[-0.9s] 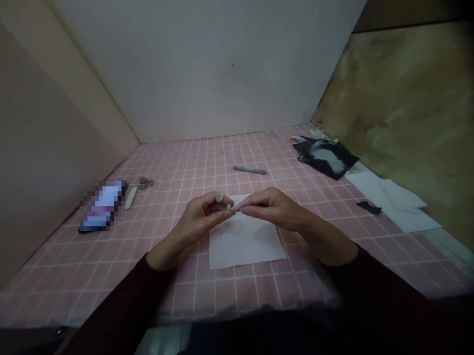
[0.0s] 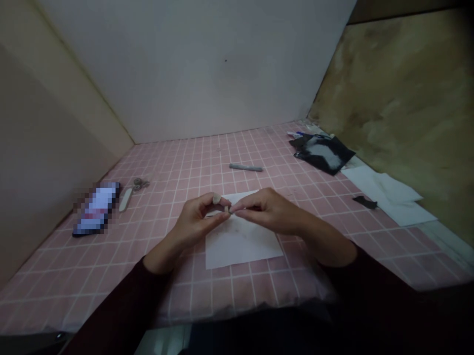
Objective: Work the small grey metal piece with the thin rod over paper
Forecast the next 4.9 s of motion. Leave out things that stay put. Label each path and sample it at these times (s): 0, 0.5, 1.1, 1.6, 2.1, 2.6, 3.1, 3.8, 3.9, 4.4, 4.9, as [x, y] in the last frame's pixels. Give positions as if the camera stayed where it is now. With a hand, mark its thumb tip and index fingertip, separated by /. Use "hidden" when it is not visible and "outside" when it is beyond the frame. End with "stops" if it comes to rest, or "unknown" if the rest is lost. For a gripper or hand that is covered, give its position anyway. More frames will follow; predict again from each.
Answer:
small grey metal ring: [227, 209] [220, 203] [222, 205] [227, 210] [221, 204] [223, 209] [221, 208] [226, 211] [218, 204] [225, 210] [221, 206]
right hand: [242, 210]/[235, 217] [241, 206]/[235, 210] [240, 206]/[236, 210] [239, 206]/[234, 211] [239, 209]/[231, 212] [241, 211]/[232, 215] [240, 210]/[233, 214] [238, 210]/[234, 213] [239, 206]/[235, 210] stops

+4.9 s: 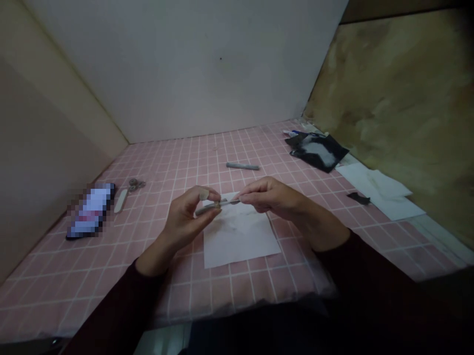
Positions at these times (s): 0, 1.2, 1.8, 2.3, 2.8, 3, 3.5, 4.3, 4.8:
right hand: [238, 203]/[233, 205] [238, 207]/[230, 210] [235, 207]/[228, 209] [235, 209]/[228, 214] [235, 206]/[229, 209] [234, 209]/[228, 213] [234, 204]/[230, 209] [236, 204]/[232, 208] [234, 204]/[228, 208]

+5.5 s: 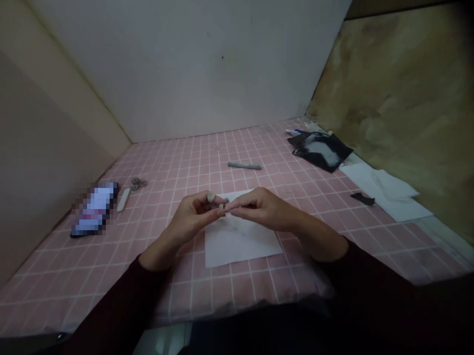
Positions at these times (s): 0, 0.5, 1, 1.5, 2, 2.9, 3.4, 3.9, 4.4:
small grey metal ring: [222, 207] [215, 201] [220, 205] [225, 207] [216, 203] [216, 203] [222, 206] [214, 200] [218, 204]
right hand: [235, 209]/[227, 212] [237, 205]/[231, 208] [236, 206]/[231, 211] [235, 204]/[232, 209] [239, 201]/[234, 205] [237, 207]/[230, 210] [235, 208]/[228, 214] [236, 206]/[230, 211] [235, 204]/[232, 208]

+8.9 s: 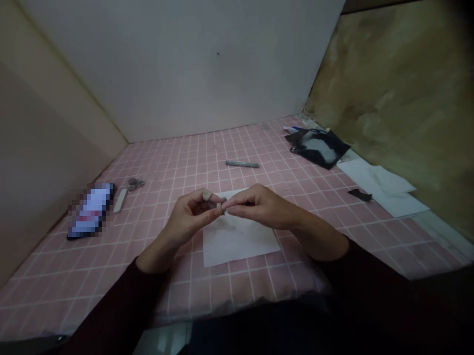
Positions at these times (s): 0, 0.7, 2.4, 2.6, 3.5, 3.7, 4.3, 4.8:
small grey metal ring: [220, 206] [213, 202] [209, 198] [205, 197] [209, 205] [210, 207] [214, 209] [210, 213]
thin grey rod: [224, 208] [222, 202] [227, 196] [226, 188] [226, 204] [225, 203] [225, 206] [220, 210]
left hand: [220, 210]/[217, 202] [218, 210]/[215, 202] [211, 199]/[209, 193] [206, 196]/[206, 193] [207, 207]/[205, 199] [209, 208]/[210, 199] [216, 212]/[216, 203] [217, 221]/[217, 207]
right hand: [234, 208]/[227, 213] [235, 201]/[230, 205] [246, 194]/[243, 200] [249, 189]/[242, 191] [243, 201]/[238, 203] [242, 201]/[236, 203] [233, 206]/[232, 209] [226, 209]/[227, 213]

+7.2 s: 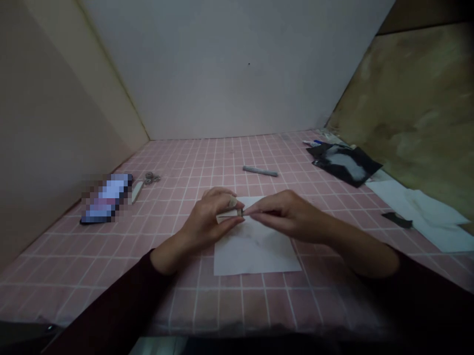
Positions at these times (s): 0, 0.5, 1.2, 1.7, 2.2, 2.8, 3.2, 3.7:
thin grey rod: [238, 212] [239, 210] [238, 214] [251, 207] [250, 212] [248, 215] [249, 210] [240, 211]

